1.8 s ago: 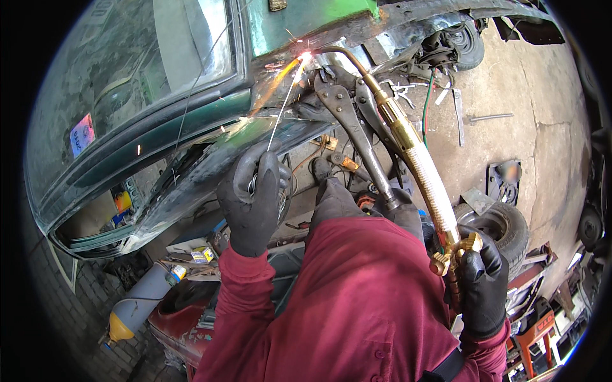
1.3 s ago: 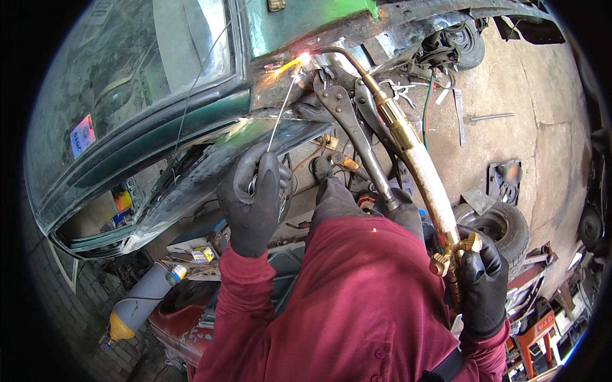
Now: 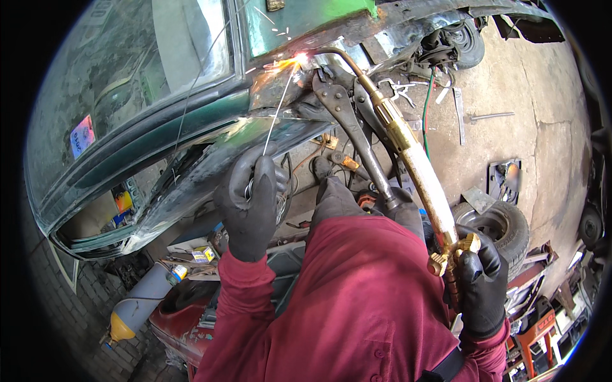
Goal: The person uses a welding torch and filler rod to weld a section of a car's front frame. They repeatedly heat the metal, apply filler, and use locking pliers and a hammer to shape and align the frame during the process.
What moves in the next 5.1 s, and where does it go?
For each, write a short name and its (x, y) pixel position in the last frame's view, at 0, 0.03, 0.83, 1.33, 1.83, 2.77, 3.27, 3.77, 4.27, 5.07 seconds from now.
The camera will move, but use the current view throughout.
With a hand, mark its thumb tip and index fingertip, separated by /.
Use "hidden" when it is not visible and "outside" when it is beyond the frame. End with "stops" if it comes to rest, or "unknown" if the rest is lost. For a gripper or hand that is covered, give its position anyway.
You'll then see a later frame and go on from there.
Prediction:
brass welding torch: (415, 157) (416, 156) (454, 146) (415, 139) (408, 134) stops
thin filler wire rod: (274, 122) (274, 122) (285, 127) (283, 110) stops
left hand: (262, 162)/(270, 148) (261, 163)/(269, 148) (278, 179)/(281, 165) (278, 155)/(276, 144) (278, 158)/(276, 146) (275, 151)/(274, 140) unknown
right hand: (463, 250)/(455, 235) (462, 251)/(454, 235) (502, 217)/(485, 210) (480, 199)/(457, 197) (476, 191)/(453, 188) (481, 190)/(456, 192) (478, 194)/(458, 193) stops

